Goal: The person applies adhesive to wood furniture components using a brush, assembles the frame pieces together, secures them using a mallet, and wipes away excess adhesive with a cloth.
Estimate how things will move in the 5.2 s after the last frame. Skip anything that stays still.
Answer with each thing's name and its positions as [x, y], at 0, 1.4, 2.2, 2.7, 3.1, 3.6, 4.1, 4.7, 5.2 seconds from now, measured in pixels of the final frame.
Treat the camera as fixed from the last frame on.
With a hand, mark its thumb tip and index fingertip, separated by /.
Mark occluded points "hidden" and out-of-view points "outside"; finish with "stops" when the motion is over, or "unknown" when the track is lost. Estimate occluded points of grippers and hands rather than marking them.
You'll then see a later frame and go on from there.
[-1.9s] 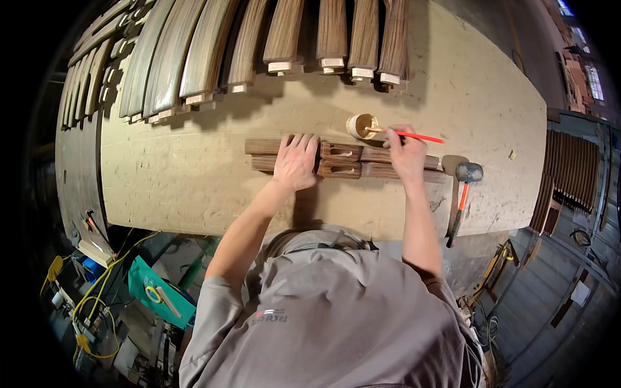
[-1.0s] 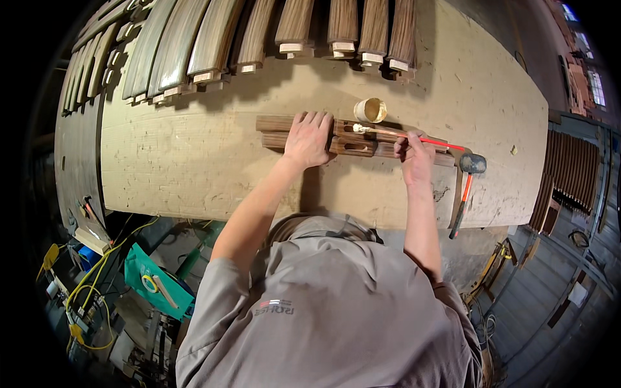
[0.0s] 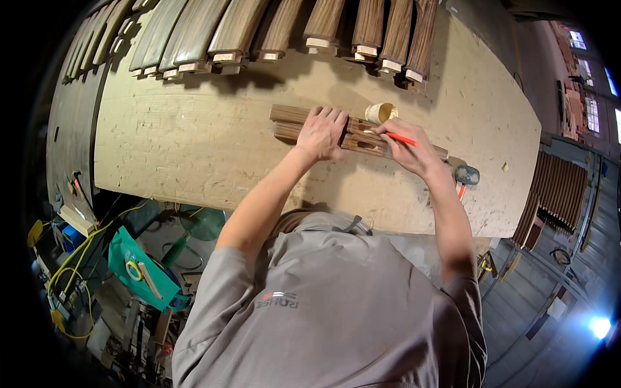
red-handled glue brush: [393, 136] [422, 131] [413, 160] [400, 154] [396, 147] [427, 109] stops
left hand: [346, 147]/[343, 118] [336, 141]/[339, 119] [342, 144]/[342, 119] [344, 145]/[342, 120] [344, 146]/[343, 119] [340, 142]/[341, 118] [338, 144]/[340, 118] [345, 147]/[344, 111] [331, 142]/[327, 98]
right hand: [386, 135]/[385, 131] [421, 123]/[416, 125] [401, 154]/[400, 156] [381, 154]/[381, 150] [388, 146]/[389, 144] [396, 142]/[393, 123] [391, 158]/[370, 133] [401, 189]/[411, 171] [394, 205]/[401, 195]

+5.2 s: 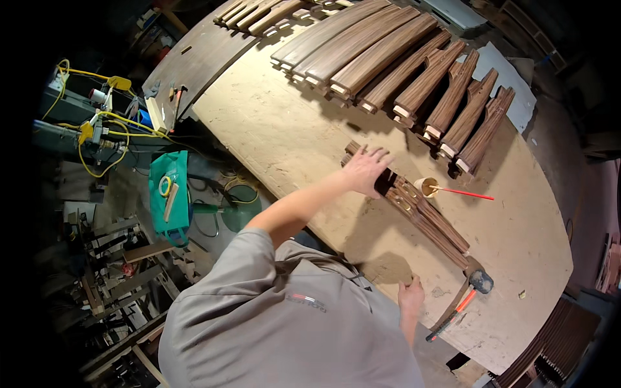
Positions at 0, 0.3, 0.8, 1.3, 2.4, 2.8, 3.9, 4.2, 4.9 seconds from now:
red-handled glue brush: [462, 192] [462, 192] [463, 196] [458, 199] [322, 151] [333, 155] [324, 141] [344, 158] [380, 167]
long curved wooden rail with tenons: [364, 41] [364, 41] [362, 38] [339, 62] [310, 81] [312, 86] [291, 80] [289, 79] [286, 72]
left hand: [380, 190]/[392, 155] [345, 92]/[330, 70] [328, 87]/[324, 62] [293, 129]/[287, 110] [318, 110]/[321, 113] [319, 105]/[322, 111] [312, 106]/[318, 106] [303, 101]/[312, 107] [299, 91]/[284, 71]
right hand: [404, 278]/[414, 274] [414, 261]/[413, 269] [453, 200]/[453, 203] [453, 200]/[453, 201] [321, 157]/[324, 162] [334, 161]/[337, 167] [329, 148]/[330, 156] [349, 162]/[349, 170] [394, 178]/[392, 186]

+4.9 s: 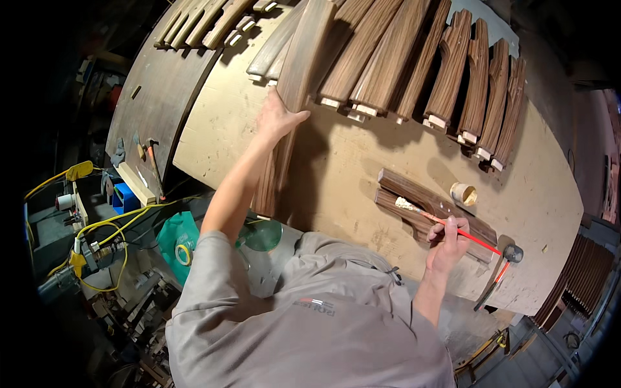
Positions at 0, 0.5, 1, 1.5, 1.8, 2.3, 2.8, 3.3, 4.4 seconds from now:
red-handled glue brush: [448, 225] [449, 193] [433, 170] [432, 181] [430, 192] [446, 183] [442, 192] [468, 215] [492, 158]
long curved wooden rail with tenons: [289, 102] [284, 154] [298, 184] [301, 184] [303, 180] [304, 173] [311, 169] [319, 170] [369, 253]
left hand: [302, 110]/[273, 88] [297, 143]/[272, 121] [337, 173]/[323, 130] [336, 176]/[326, 131] [338, 176]/[327, 131] [325, 150]/[348, 162] [330, 145]/[350, 165] [335, 147]/[346, 169] [386, 250]/[374, 192]
right hand: [452, 217]/[450, 225] [450, 182]/[447, 188] [412, 150]/[421, 148] [412, 159]/[419, 160] [412, 167]/[419, 165] [438, 168]/[437, 168] [427, 175]/[430, 174] [464, 202]/[465, 203] [456, 210]/[464, 188]

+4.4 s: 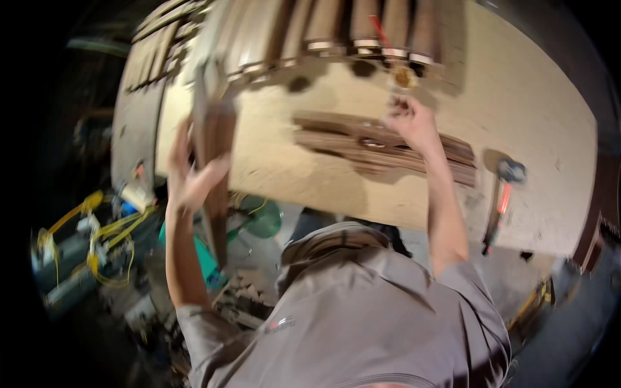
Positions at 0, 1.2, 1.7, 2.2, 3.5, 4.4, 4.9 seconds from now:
mortised wooden leg piece: [376, 158] [376, 158] [376, 158] [376, 158] [377, 156] [384, 134] [379, 142]
long curved wooden rail with tenons: [213, 160] [295, 15] [457, 3] [418, 19] [541, 197] [560, 190] [548, 150]
left hand: [223, 153]/[207, 109] outside unknown
right hand: [384, 119]/[394, 96] [435, 160]/[489, 137] [442, 160]/[447, 108] [464, 165]/[511, 114] [548, 216]/[568, 186] [597, 220]/[606, 205] [601, 158]/[598, 145]

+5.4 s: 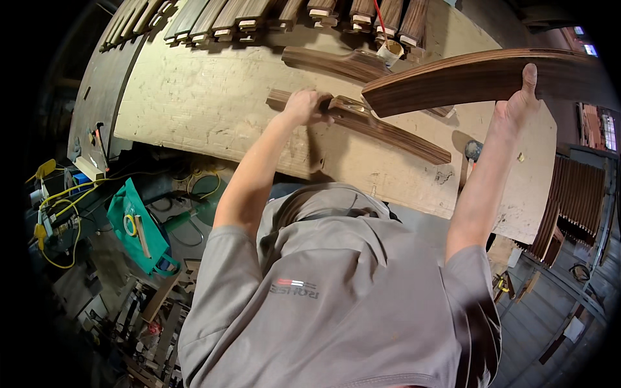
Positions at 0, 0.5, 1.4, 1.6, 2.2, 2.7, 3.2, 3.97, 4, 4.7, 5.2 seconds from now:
mortised wooden leg piece: [357, 66] [357, 66] [357, 66] [357, 66] [375, 60] [369, 73] [367, 82] [351, 92] stops
mortised wooden leg piece: [353, 114] [354, 115] [354, 115] [347, 119] [354, 108] [354, 108] [354, 108] [353, 119] [353, 120] [353, 129] [351, 129]
long curved wooden rail with tenons: [500, 78] [504, 85] [523, 142] [534, 146] [532, 139] [533, 166] [524, 178] [520, 175] [521, 176] [516, 160] [567, 145]
left hand: [331, 121]/[330, 96] [332, 122]/[329, 96] [320, 117]/[325, 98] [318, 123]/[322, 104] [340, 75]/[339, 51] [334, 79]/[343, 68] [322, 77]/[329, 60] [329, 125]/[329, 100] [328, 126]/[328, 101] [323, 130]/[327, 109] [307, 130]/[308, 109]
right hand: [528, 65]/[534, 62] [538, 76]/[540, 72] [583, 156]/[569, 120] [577, 154]/[571, 127] [599, 194]/[595, 164] [600, 228]/[599, 202] [592, 249]/[592, 218] [595, 232]/[590, 208] [594, 227]/[589, 206] [557, 181]/[547, 169] [540, 153]/[552, 162]

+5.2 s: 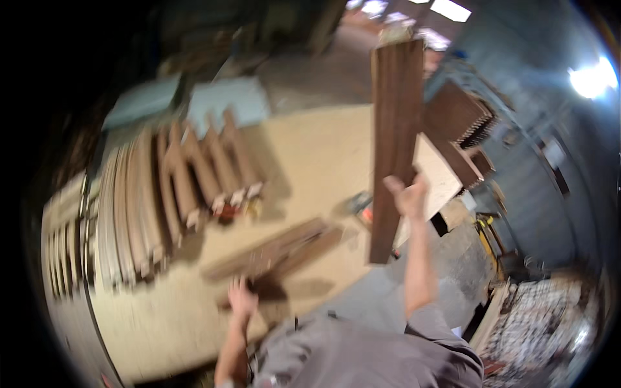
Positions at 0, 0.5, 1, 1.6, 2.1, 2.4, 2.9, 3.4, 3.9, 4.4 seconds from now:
mortised wooden leg piece: [280, 270] [256, 281] [256, 281] [281, 270] [277, 268] [277, 269] [281, 269] [281, 269] [282, 273] [293, 277]
long curved wooden rail with tenons: [396, 145] [350, 226] [332, 192] [329, 172] [314, 167] [300, 173] [278, 192] [280, 206] [315, 205] [299, 215]
left hand: [256, 293]/[245, 279] [328, 256]/[315, 216] [335, 232]/[321, 205] [274, 280]/[261, 271] [274, 277]/[260, 265] [276, 277]/[261, 267] [275, 276]/[260, 265] [273, 278]/[262, 267] [277, 282]/[266, 272] [385, 149]/[338, 96]
right hand: [384, 176]/[400, 166] [371, 225]/[350, 206] [376, 135]/[363, 115] [365, 111]/[357, 111] [323, 125]/[322, 126] [303, 127]/[306, 124] [264, 143]/[284, 114] [283, 183]/[289, 161] [321, 201]/[331, 170] [289, 209]/[288, 195]

